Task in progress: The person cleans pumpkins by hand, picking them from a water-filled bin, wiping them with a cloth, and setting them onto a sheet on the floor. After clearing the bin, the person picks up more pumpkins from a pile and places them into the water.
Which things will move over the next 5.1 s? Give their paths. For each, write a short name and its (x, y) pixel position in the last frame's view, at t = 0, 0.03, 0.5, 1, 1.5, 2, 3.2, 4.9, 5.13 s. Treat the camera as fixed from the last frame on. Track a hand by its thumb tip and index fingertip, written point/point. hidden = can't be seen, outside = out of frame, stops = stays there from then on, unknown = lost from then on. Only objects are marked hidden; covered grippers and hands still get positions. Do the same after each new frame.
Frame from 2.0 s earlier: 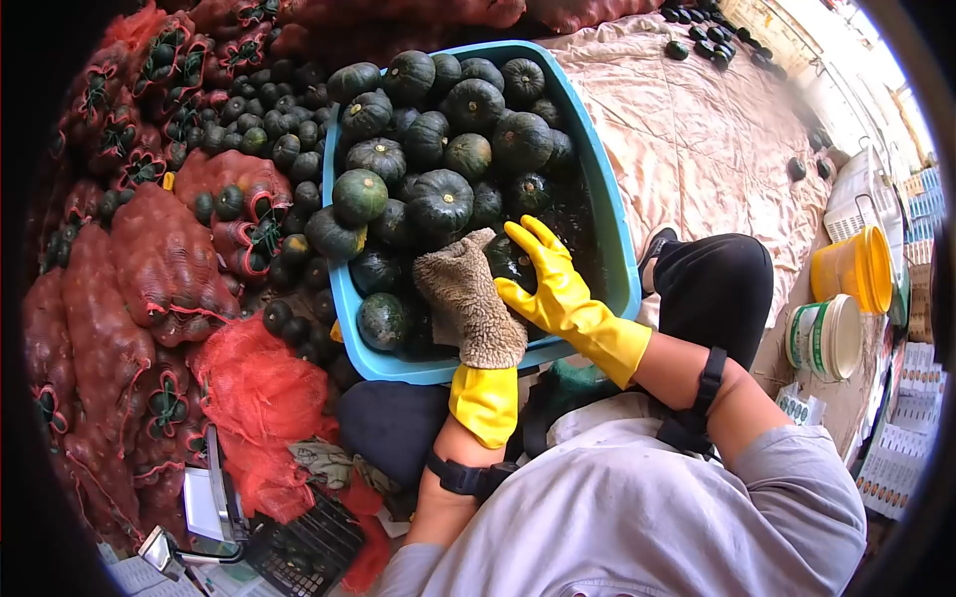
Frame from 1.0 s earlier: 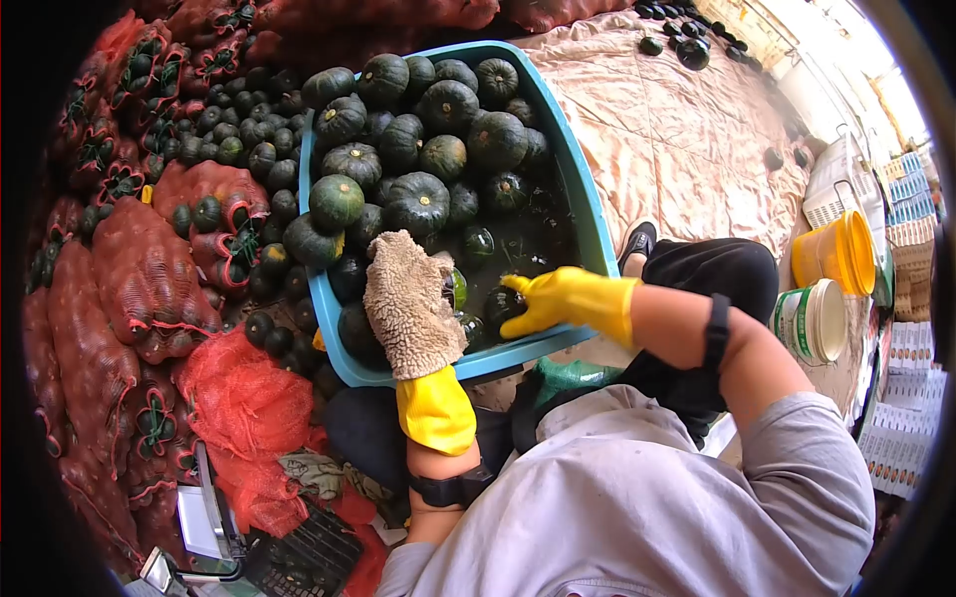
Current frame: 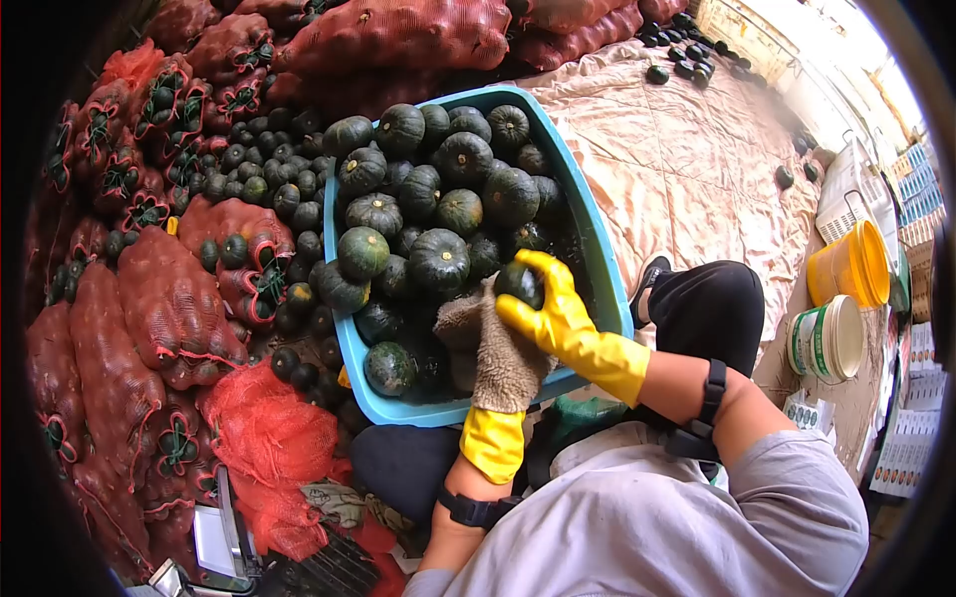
beige cloth: (496, 346) (485, 345) (472, 346) (475, 350) (472, 351) (478, 345) (420, 349) (457, 351) (463, 349)
dark green pumpkin: (518, 288) (512, 308) (512, 332) (506, 318) (501, 325) (504, 320) (506, 296) hidden hidden
left hand: (544, 316)/(535, 283) (548, 317)/(538, 283) (508, 309)/(505, 301) (502, 303)/(499, 287) (492, 298)/(493, 281) (523, 302)/(506, 275) (445, 310)/(443, 293) (483, 304)/(474, 289) (496, 315)/(483, 297)
right hand: (499, 323)/(517, 265) (498, 335)/(511, 275) (512, 310)/(507, 282) (506, 321)/(510, 291) (502, 344)/(495, 288) (498, 340)/(498, 294) (518, 256)/(481, 270) (498, 324)/(498, 290) (508, 356)/(498, 293)

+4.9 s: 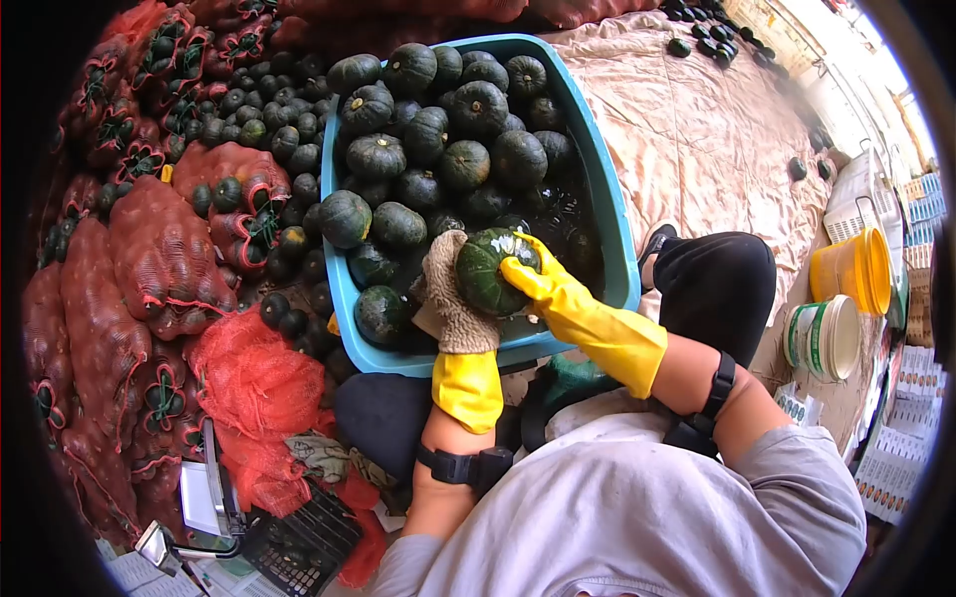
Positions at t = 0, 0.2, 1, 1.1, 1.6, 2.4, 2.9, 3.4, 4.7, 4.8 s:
beige cloth: (454, 298) (462, 296) (466, 300) (449, 300) (476, 293) (476, 301) (457, 292) (455, 297) (450, 305) (462, 298)
dark green pumpkin: (497, 272) (507, 280) (506, 272) (500, 285) (512, 271) (513, 263) (599, 248) (919, 212) hidden hidden
dark green pumpkin: hidden hidden hidden hidden hidden hidden hidden hidden (508, 304) (519, 281)
left hand: (486, 250)/(477, 234) (499, 263)/(486, 243) (511, 267)/(491, 235) (475, 255)/(470, 240) (514, 261)/(502, 223) (496, 249)/(500, 233) (443, 246)/(468, 243) (476, 259)/(467, 231) (511, 261)/(501, 229) (509, 241)/(515, 219)
right hand: (502, 271)/(503, 236) (509, 306)/(503, 238) (503, 291)/(507, 239) (501, 308)/(495, 238) (501, 287)/(520, 236) (529, 252)/(510, 231) (646, 225)/(597, 216) (824, 109)/(806, 98) (501, 330)/(503, 264) (506, 300)/(516, 238)

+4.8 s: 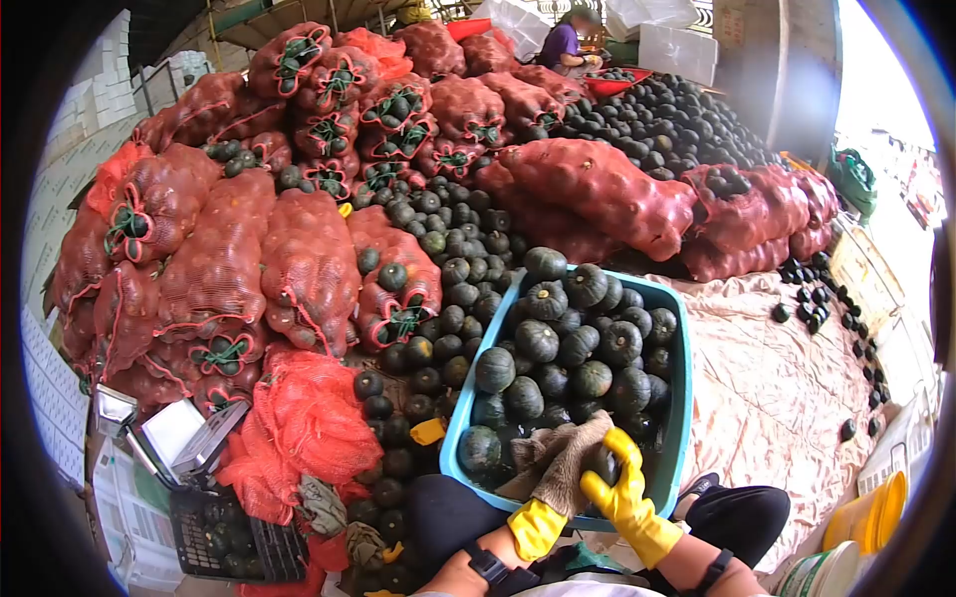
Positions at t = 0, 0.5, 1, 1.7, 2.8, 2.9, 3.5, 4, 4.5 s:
beige cloth: (556, 463) (564, 465) (564, 467) (556, 466) (564, 462) (557, 462) (580, 461) stops
dark green pumpkin: (600, 467) (601, 469) (606, 444) (591, 454) (708, 439) (741, 431) (670, 447) (601, 451) (604, 455)
left hand: (608, 439)/(616, 427) (610, 446)/(617, 424) (606, 439)/(606, 428) (586, 441)/(582, 426) (555, 411)/(595, 426) (543, 413)/(586, 425) (597, 439)/(606, 440) (611, 460)/(614, 427) (601, 460)/(612, 430)
right hand: (585, 476)/(612, 439) (595, 477)/(604, 442) (605, 445)/(628, 413) (595, 451)/(604, 429) (740, 429)/(701, 418) (771, 424)/(730, 408) (705, 429)/(654, 421) (610, 449)/(610, 446) (606, 462)/(615, 447)

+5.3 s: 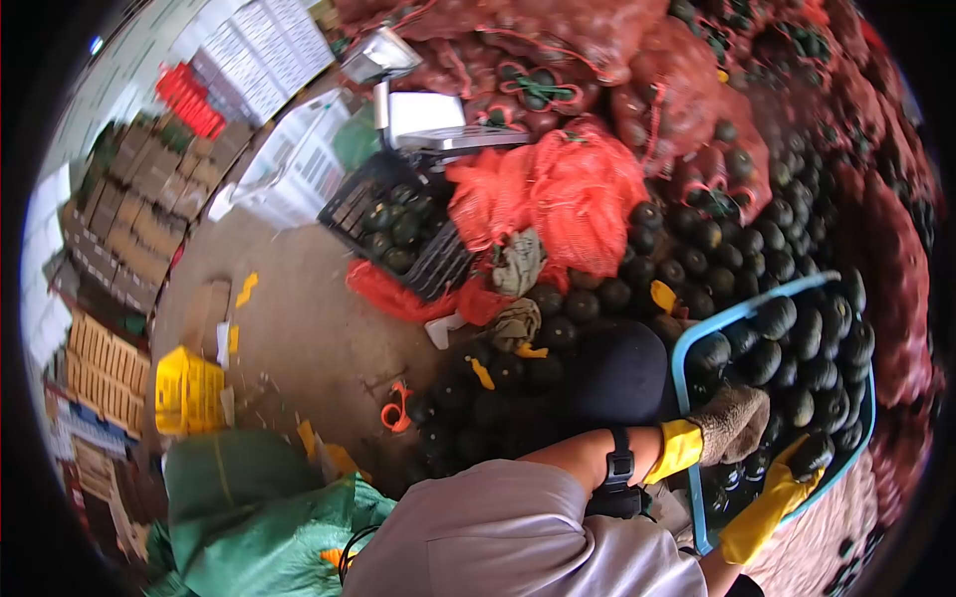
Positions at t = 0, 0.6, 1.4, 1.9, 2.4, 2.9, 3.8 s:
beige cloth: (730, 422) (722, 421) (731, 412) (724, 409) (742, 422) (762, 443) (749, 435)
dark green pumpkin: (811, 455) (881, 166) hidden hidden hidden hidden hidden
dark green pumpkin: hidden hidden hidden hidden (741, 470) (801, 471) (775, 455)
left hand: (741, 406)/(738, 399) (729, 443)/(730, 431) (746, 445)/(753, 431) (737, 411)/(741, 402) (769, 450)/(766, 450) (785, 473)/(788, 469) (779, 433)/(784, 445)
right hand: (798, 426)/(793, 406) (504, 156)/(531, 73) (808, 451)/(810, 436) (708, 465)/(737, 461) (745, 465)/(776, 460) (787, 455)/(810, 461) (778, 460)/(794, 452)

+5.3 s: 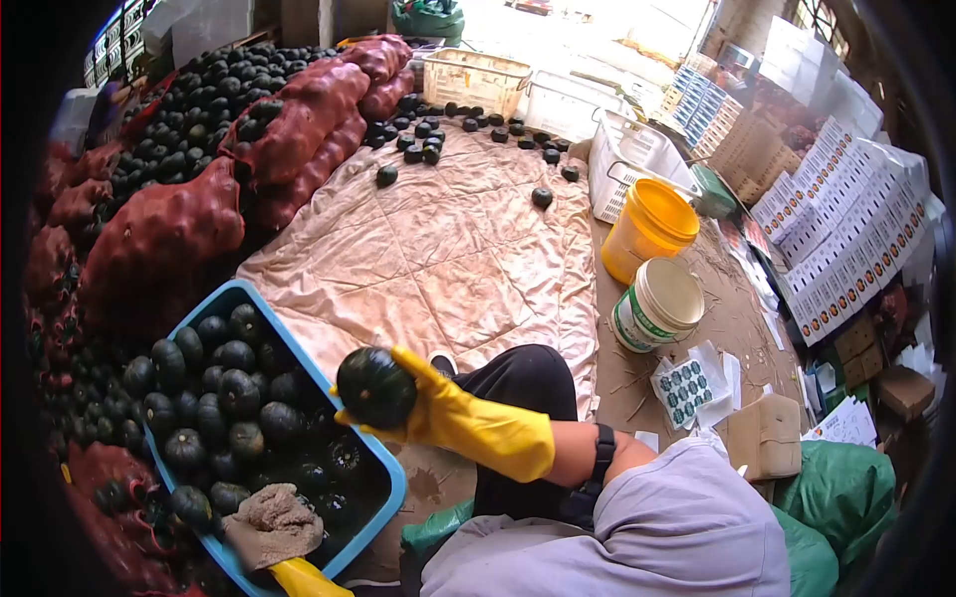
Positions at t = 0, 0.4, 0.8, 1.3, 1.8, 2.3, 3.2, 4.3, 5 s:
beige cloth: (273, 525) (278, 531) (262, 579) (269, 546) (259, 500) (272, 526) (249, 531) (246, 560) (280, 517)
dark green pumpkin: (376, 387) (672, 121) hidden hidden hidden hidden hidden hidden hidden
dark green pumpkin: hidden hidden (309, 492) (308, 481) (276, 522) (281, 515) (277, 519) hidden hidden
dark green pumpkin: hidden hidden hidden hidden hidden hidden hidden (286, 511) (295, 481)
left hand: (266, 468)/(273, 472) (260, 479)/(259, 484) (245, 511)/(243, 514) (275, 537)/(270, 541) (250, 487)/(268, 470) (278, 496)/(279, 481) (284, 514)/(252, 501) (229, 536)/(246, 519) (299, 482)/(290, 476)
right hand: (412, 327)/(370, 343) (542, 131)/(533, 137) (315, 492)/(297, 468) (292, 489)/(286, 466) (260, 522)/(250, 493) (257, 519)/(242, 499) (280, 531)/(266, 495) (292, 503)/(275, 485) (273, 490)/(272, 462)

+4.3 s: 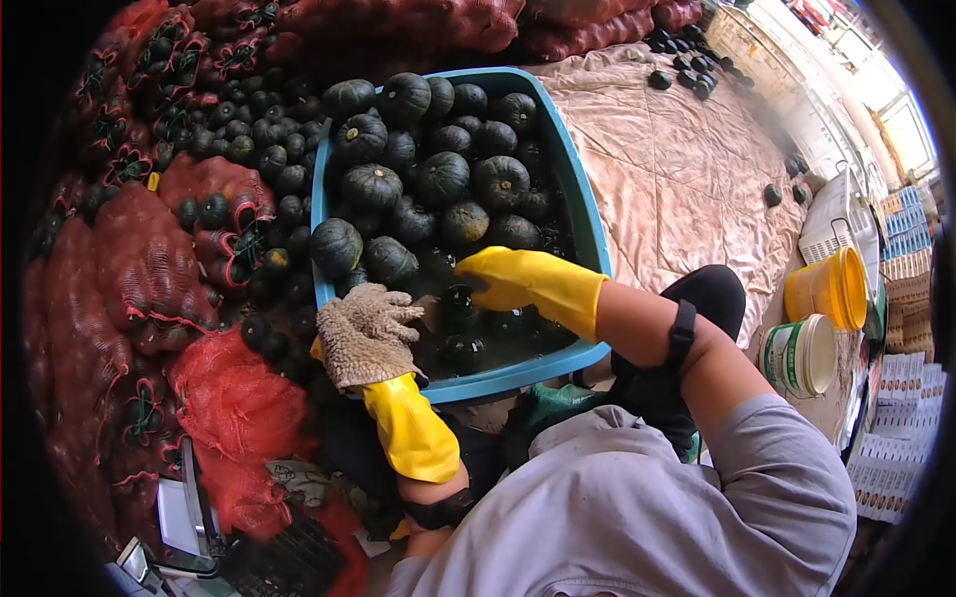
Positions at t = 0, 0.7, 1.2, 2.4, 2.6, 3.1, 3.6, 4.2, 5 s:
beige cloth: (367, 334) (452, 308) (456, 316) (448, 316) (427, 320) (442, 315) (449, 312) (406, 316) (459, 323)
dark green pumpkin: (459, 304) (509, 280) (493, 325) (486, 289) (472, 316) (472, 286) (541, 309) (734, 137) hidden
dark green pumpkin: hidden hidden hidden hidden hidden hidden hidden (507, 319) (476, 263)
left hand: (372, 299)/(401, 291) (508, 284)/(498, 273) (479, 265)/(506, 257) (477, 289)/(467, 270) (467, 297)/(462, 282) (465, 271)/(466, 258) (486, 277)/(464, 289) (428, 310)/(419, 305) (445, 273)/(469, 259)
right hand: (477, 300)/(462, 273) (482, 276)/(495, 248) (482, 309)/(480, 271) (484, 293)/(489, 260) (477, 334)/(466, 271) (476, 282)/(485, 247) (554, 264)/(511, 282) (508, 326)/(493, 287) (451, 294)/(454, 262)

